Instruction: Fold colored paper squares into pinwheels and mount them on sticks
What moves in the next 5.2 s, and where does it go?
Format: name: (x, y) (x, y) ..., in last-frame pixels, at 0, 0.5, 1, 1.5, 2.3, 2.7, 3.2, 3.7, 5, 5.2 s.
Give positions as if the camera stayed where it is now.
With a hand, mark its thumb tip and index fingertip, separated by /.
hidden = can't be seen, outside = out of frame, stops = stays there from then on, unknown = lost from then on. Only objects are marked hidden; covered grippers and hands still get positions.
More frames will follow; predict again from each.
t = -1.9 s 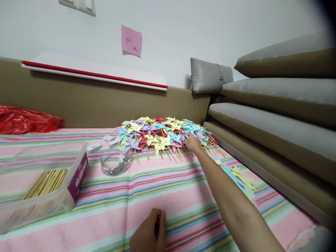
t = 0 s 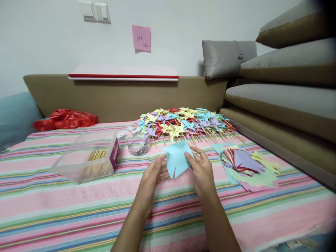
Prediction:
light blue pinwheel paper: (177, 158) (171, 165) (163, 160) (167, 160) (167, 160) (167, 161) (171, 168) (172, 163) (161, 158) (163, 159)
left hand: (158, 157)/(168, 159) (172, 168)/(168, 162) (165, 165)/(160, 162) (170, 168)/(165, 165) (169, 168)/(165, 166) (168, 169)/(164, 166) (168, 175)/(162, 161) (170, 169)/(166, 171) (161, 168)/(160, 172) (163, 168)/(162, 173)
right hand: (186, 151)/(192, 147) (178, 160)/(184, 152) (172, 178)/(169, 167) (170, 169)/(170, 170) (172, 168)/(172, 169) (172, 168)/(178, 163) (170, 171)/(177, 154) (171, 164)/(171, 157) (165, 168)/(167, 169) (166, 167)/(168, 169)

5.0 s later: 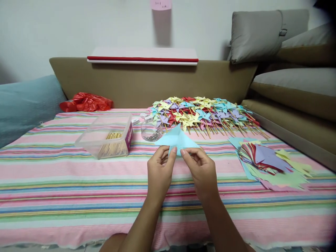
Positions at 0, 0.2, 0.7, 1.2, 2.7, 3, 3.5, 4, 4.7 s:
light blue pinwheel paper: (176, 141) (178, 142) (180, 145) (186, 155) (171, 143) (177, 144) (182, 144) (182, 144) (180, 156)
left hand: (178, 149)/(176, 154) (180, 150)/(178, 155) (180, 152)/(180, 155) (181, 158)/(180, 161) (169, 145)/(167, 150) (176, 148)/(171, 157) (181, 149)/(174, 159) (181, 150)/(174, 160) (175, 155)/(170, 162)
right hand: (182, 151)/(183, 152) (183, 150)/(184, 152) (183, 150)/(194, 144) (184, 156)/(182, 152) (176, 155)/(174, 156) (181, 152)/(181, 153) (182, 151)/(184, 154) (182, 151)/(184, 154) (178, 156)/(177, 152)

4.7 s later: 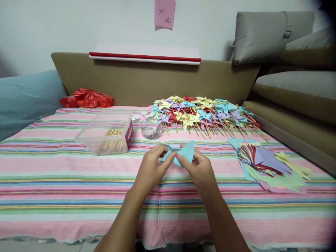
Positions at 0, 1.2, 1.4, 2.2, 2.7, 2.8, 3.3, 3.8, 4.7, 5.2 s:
light blue pinwheel paper: (180, 154) (179, 148) (169, 146) (177, 145) (179, 145) (179, 145) (180, 152) (167, 148) (78, 134) (84, 133)
left hand: (175, 154)/(169, 160) (177, 146)/(176, 151) (169, 142)/(168, 147) (180, 148)/(174, 158) (183, 149)/(176, 158) (182, 150)/(176, 158) (178, 155)/(170, 165) (164, 149)/(159, 157) (77, 131)/(82, 133) (80, 131)/(87, 134)
right hand: (177, 154)/(177, 151) (186, 147)/(186, 142) (186, 151)/(196, 137) (183, 150)/(183, 151) (182, 150)/(183, 151) (182, 150)/(183, 152) (179, 155)/(181, 156) (171, 149)/(172, 148) (151, 134)/(152, 131) (152, 134)/(154, 131)

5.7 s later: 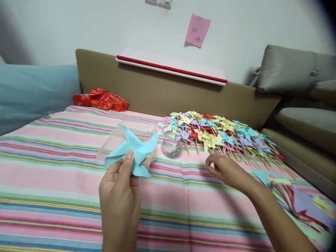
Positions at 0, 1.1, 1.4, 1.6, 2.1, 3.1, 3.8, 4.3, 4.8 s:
light blue pinwheel paper: (133, 152) (195, 166) (218, 175) (220, 177) (226, 179) (227, 182) (227, 184) stops
small metal pin: hidden (222, 184) (229, 188) (230, 189) (228, 190) hidden hidden hidden hidden
left hand: (132, 150)/(134, 153) (197, 168)/(190, 166) (221, 181)/(212, 188) (224, 182)/(214, 190) (229, 187)/(219, 195) (224, 189)/(220, 190) (227, 191)/(223, 192) (224, 190)/(219, 196) (222, 190)/(217, 196)
right hand: (205, 162)/(205, 167) (229, 188)/(226, 187) (233, 192)/(231, 191) (234, 191)/(233, 191) (233, 192)/(231, 192) (232, 191)/(232, 192) (229, 190)/(228, 190) (227, 189)/(232, 196) (225, 188)/(229, 195)

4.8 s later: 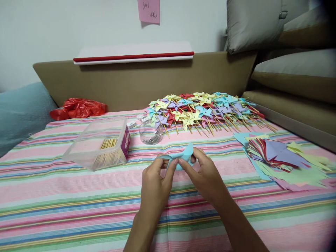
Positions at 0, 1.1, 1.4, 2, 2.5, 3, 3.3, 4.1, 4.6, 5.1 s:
light blue pinwheel paper: (180, 156) (184, 155) (189, 151) (208, 144) (217, 142) (222, 141) (219, 153) (213, 174) (214, 171) (206, 152)
wooden stick: hidden hidden hidden hidden hidden (176, 156) (193, 162) hidden hidden hidden
left hand: (177, 161)/(174, 168) (176, 160)/(176, 161) (170, 165)/(170, 156) unknown
right hand: (181, 159)/(186, 164) (184, 154)/(179, 151) (189, 151)/(183, 146) (212, 140)/(204, 136) (220, 139)/(211, 136) (224, 142)/(218, 143) (222, 150)/(214, 152) (214, 163)/(215, 164) (214, 162)/(215, 163) (211, 150)/(206, 149)

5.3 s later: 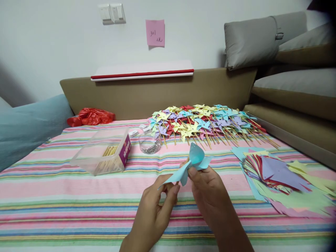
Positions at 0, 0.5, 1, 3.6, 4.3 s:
left hand: (175, 189)/(179, 195) (177, 182)/(182, 190) (176, 188)/(184, 196) (211, 232)/(211, 238) (210, 233)/(204, 242)
right hand: (189, 166)/(186, 165) (190, 164)/(187, 171) (193, 166)/(188, 172) (243, 141)/(247, 142) (268, 174)/(263, 164)

